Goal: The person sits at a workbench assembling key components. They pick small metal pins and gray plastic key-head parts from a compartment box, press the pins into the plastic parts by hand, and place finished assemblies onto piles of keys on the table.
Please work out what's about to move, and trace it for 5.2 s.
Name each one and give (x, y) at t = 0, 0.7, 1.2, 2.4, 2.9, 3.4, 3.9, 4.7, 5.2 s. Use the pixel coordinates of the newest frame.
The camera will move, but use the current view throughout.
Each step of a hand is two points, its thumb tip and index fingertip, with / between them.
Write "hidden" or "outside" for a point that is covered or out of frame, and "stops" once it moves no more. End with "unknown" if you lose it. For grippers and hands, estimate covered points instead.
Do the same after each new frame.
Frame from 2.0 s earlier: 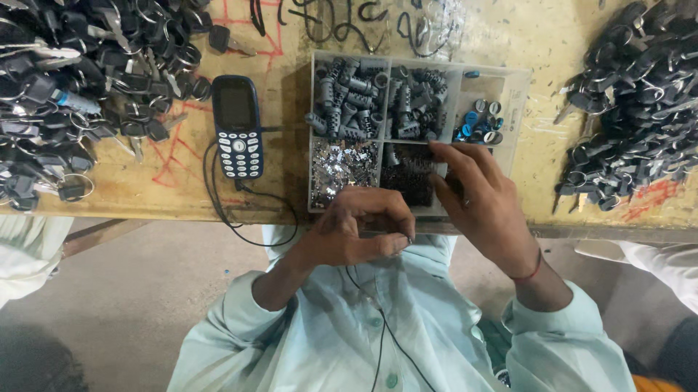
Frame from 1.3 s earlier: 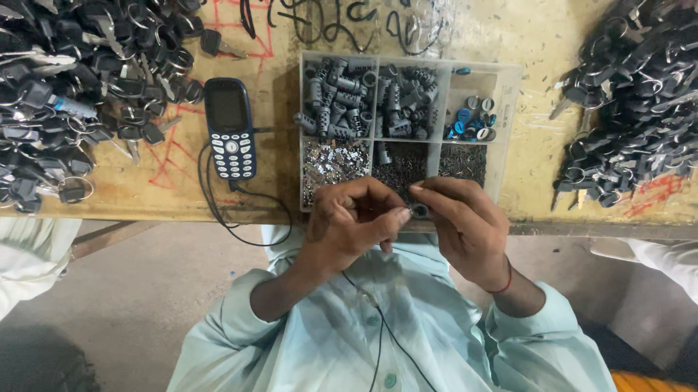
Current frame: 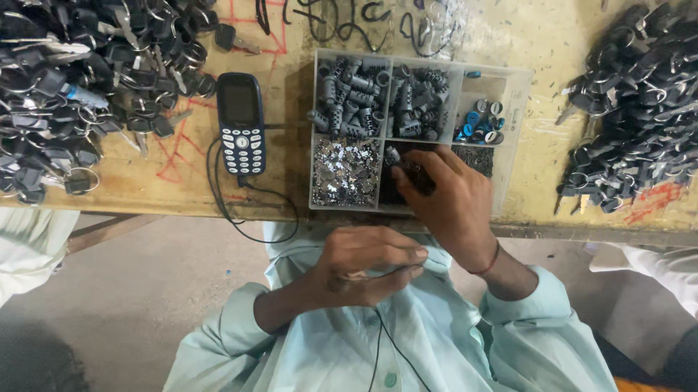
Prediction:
gray lock cylinder: hidden (397, 229) (427, 219) (407, 202) (410, 207) (408, 207) hidden hidden hidden
blue lock cap: hidden hidden (443, 216) (421, 200) (424, 205) (421, 206) (419, 204) (433, 222) (424, 227)
black-headed key: hidden hidden hidden hidden (536, 145) (526, 157) (528, 155) (536, 206) (441, 230)
left hand: (412, 272)/(418, 260) (417, 234)/(420, 222) (409, 230)/(423, 222) (413, 206)/(422, 188) (411, 213)/(423, 194) (411, 214)/(420, 195) (410, 207)/(421, 189) (419, 224)/(434, 207) (407, 231)/(421, 211)
right hand: (402, 170)/(414, 158) (490, 110)/(494, 109) (456, 233)/(444, 211) (581, 106)/(614, 86) (552, 158)/(562, 142) (517, 167)/(527, 147) (536, 169)/(532, 147) (531, 197)/(532, 191) (452, 233)/(444, 201)

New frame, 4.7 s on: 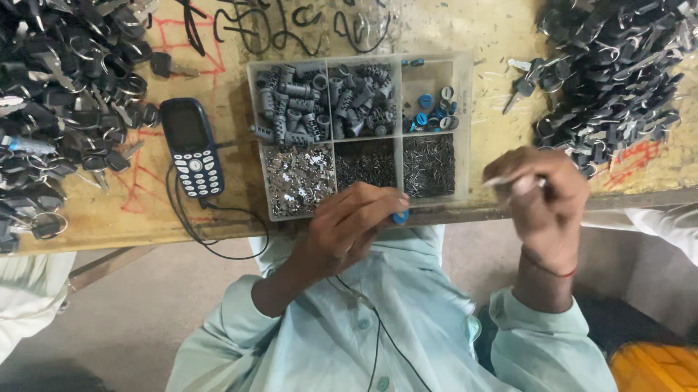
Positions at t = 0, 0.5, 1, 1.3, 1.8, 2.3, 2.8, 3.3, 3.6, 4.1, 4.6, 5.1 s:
gray lock cylinder: hidden hidden (407, 207) (478, 108) stops
blue lock cap: (400, 216) (395, 221) (424, 207) (481, 114) stops
black-headed key: (502, 185) (408, 223) (437, 209) (487, 121) stops
small shiny metal piece: hidden hidden hidden hidden hidden hidden (318, 194) (324, 193) (333, 195) (338, 190) (324, 188) (340, 190)
left hand: (391, 218)/(398, 201) (383, 227)/(390, 206) (394, 229)/(394, 186) (329, 203)/(325, 188) (325, 209)/(316, 199) (314, 206)/(313, 190) (312, 202)/(311, 187) (321, 199)/(317, 187) (326, 199)/(327, 187) (330, 203)/(327, 189) (313, 199)/(309, 181) (304, 187)/(294, 172)
right hand: (499, 175)/(499, 170) (427, 223)/(409, 193) (457, 202)/(471, 143) (497, 149)/(502, 119) (376, 194)/(383, 181) (376, 187)/(377, 176) (386, 186)/(384, 173) (384, 181)/(381, 173) (381, 180)/(381, 172) (363, 202)/(362, 197) (351, 210)/(343, 204) (350, 205)/(350, 197)

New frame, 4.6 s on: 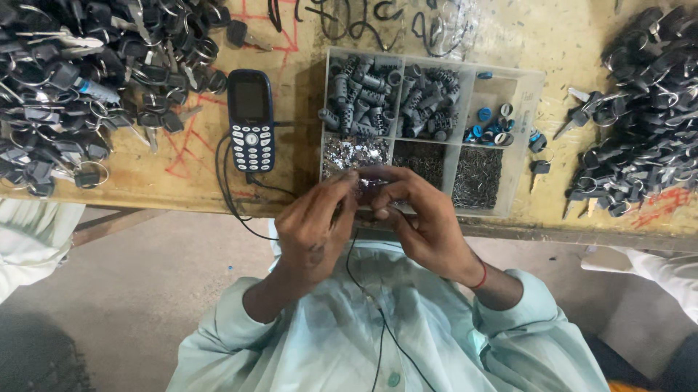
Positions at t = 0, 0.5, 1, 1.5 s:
small shiny metal piece: (363, 185) (379, 190) (396, 194) (417, 199)
left hand: (348, 194)/(351, 176) (345, 181)/(341, 165) (387, 202)/(386, 189) (411, 208)/(414, 190)
right hand: (384, 211)/(380, 204) (384, 206)/(387, 198) (404, 197)/(406, 190) (425, 198)/(435, 195)

